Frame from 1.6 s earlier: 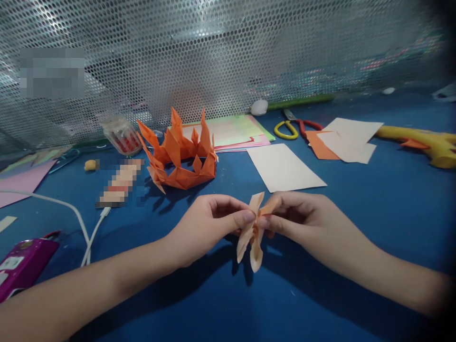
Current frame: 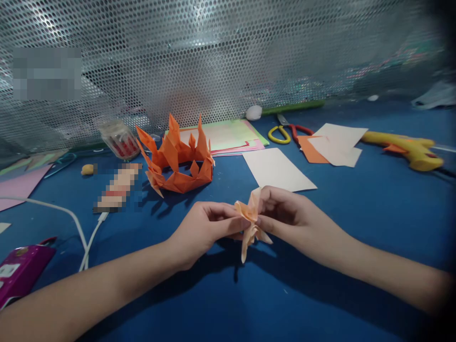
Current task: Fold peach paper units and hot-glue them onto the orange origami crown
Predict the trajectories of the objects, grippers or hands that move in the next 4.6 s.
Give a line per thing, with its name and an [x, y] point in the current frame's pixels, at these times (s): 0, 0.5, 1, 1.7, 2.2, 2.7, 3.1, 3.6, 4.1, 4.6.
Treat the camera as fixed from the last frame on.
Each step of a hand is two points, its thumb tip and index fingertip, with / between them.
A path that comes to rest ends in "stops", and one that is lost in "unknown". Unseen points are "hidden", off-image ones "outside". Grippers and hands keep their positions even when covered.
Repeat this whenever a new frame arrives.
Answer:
peach folded paper unit: [251, 221] [234, 210] [237, 205] [235, 201] stops
yellow hot glue gun: [408, 148] [409, 140] outside [310, 176] [305, 181] [312, 174] [314, 173] [313, 180] [308, 191] [316, 179]
left hand: [268, 225]/[251, 227] [251, 207]/[221, 216] [249, 199]/[231, 213] [246, 195]/[230, 210] stops
right hand: [245, 219]/[257, 223] [362, 133]/[430, 141] [399, 104]/[378, 113] [287, 196]/[293, 194] [288, 195]/[293, 195] [293, 189]/[301, 190] [295, 186]/[305, 192] [291, 191]/[300, 189] [287, 199]/[294, 197] [292, 190]/[301, 186]

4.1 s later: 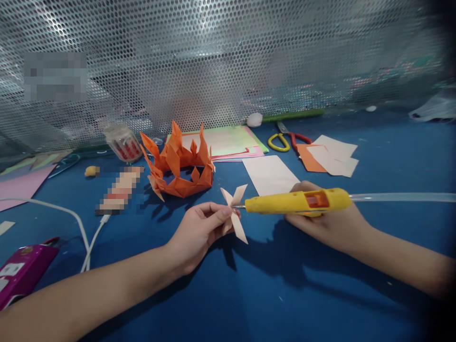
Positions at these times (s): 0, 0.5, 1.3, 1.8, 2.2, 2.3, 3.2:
yellow hot glue gun: [304, 202] [310, 191] [310, 192] [308, 208] [313, 196] [314, 194] [318, 212]
right hand: [284, 208]/[291, 206] [289, 199]/[297, 196] [292, 198]/[298, 194] [285, 207]/[296, 210] [290, 195]/[297, 199] [292, 194]/[297, 197] [288, 205]/[297, 203]

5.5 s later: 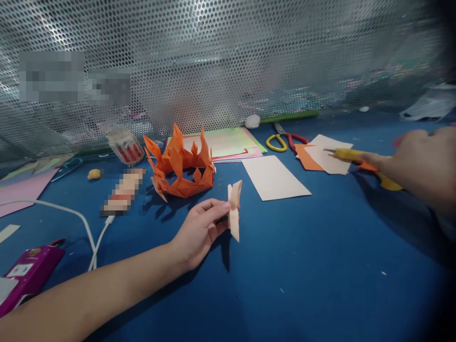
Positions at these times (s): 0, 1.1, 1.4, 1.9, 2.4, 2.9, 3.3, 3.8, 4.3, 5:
peach folded paper unit: [234, 208] [249, 215] [251, 217] [254, 223] [253, 227] [253, 226] [253, 223] [254, 224] [252, 227] [248, 233]
left hand: [241, 204]/[228, 213] [253, 215]/[244, 213] [250, 223]/[249, 216] [248, 224]/[251, 226] [251, 227]/[242, 221] [251, 226]/[255, 215] [251, 223]/[255, 218] [251, 228]/[258, 224] [249, 230]/[255, 232] [256, 233]/[255, 233]

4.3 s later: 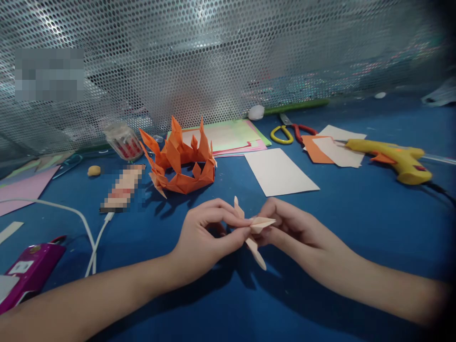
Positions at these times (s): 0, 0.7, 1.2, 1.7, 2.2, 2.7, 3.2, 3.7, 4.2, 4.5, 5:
peach folded paper unit: [254, 228] [250, 233] [251, 232] [250, 225] [255, 223] [252, 209] [250, 210] [248, 215] [243, 217] [243, 213] [246, 216]
left hand: [251, 230]/[257, 233] [259, 234]/[258, 235] [258, 232]/[260, 232] [257, 223]/[248, 227] [269, 227]/[251, 223] [252, 213]/[236, 203] [221, 179]/[208, 210] [261, 231]/[253, 216] [259, 229]/[253, 220] [253, 217]/[235, 191] [251, 217]/[222, 198]
right hand: [256, 224]/[258, 235] [251, 235]/[258, 247] [252, 229]/[257, 242] [260, 217]/[253, 221] [255, 213]/[259, 219] [256, 204]/[256, 207] [256, 205]/[255, 207] [254, 216]/[252, 219] [257, 226]/[261, 231] [255, 226]/[270, 245] [246, 237]/[257, 250]

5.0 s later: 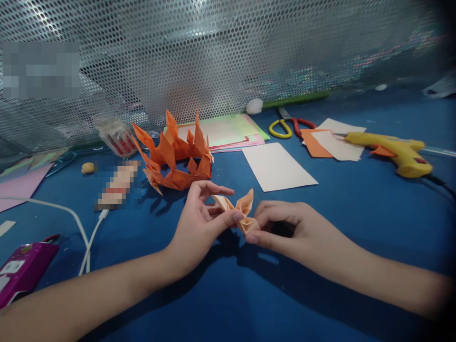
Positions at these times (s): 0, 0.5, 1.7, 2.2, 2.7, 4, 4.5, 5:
peach folded paper unit: [241, 212] [242, 206] [246, 204] [250, 209] [253, 210] [245, 230] [244, 228] [248, 232]
left hand: [246, 213]/[217, 194] [250, 225]/[224, 195] [250, 224]/[250, 227] [245, 232]/[247, 235] [257, 231]/[233, 218] [254, 217]/[238, 220] [250, 217]/[244, 211] [248, 221]/[249, 225]
right hand: [240, 234]/[253, 246] [245, 226]/[251, 239] [253, 220]/[256, 232] [257, 224]/[249, 231] [264, 216]/[264, 229] [247, 215]/[242, 217] [251, 220]/[243, 228] [250, 222]/[244, 232]

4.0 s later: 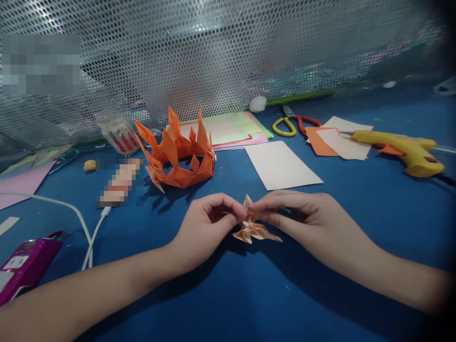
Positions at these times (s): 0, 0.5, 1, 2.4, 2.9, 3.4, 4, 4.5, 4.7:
peach folded paper unit: [250, 228] [249, 226] [252, 230] [250, 205] [252, 207] [252, 211] [253, 204] [255, 203] [256, 207]
left hand: [259, 215]/[242, 218] [255, 215]/[249, 209] [253, 219]/[253, 223] [255, 213]/[240, 197] [251, 209]/[246, 205] [242, 218]/[233, 205] [254, 221]/[254, 223] [266, 225]/[255, 229] [274, 231]/[259, 239]
right hand: [251, 213]/[246, 215] [256, 218]/[247, 226] [255, 220]/[248, 230] [259, 206]/[256, 199] [258, 211]/[258, 204] [259, 209]/[263, 205] [257, 218]/[260, 215] [261, 219]/[255, 222] [265, 220]/[257, 229]

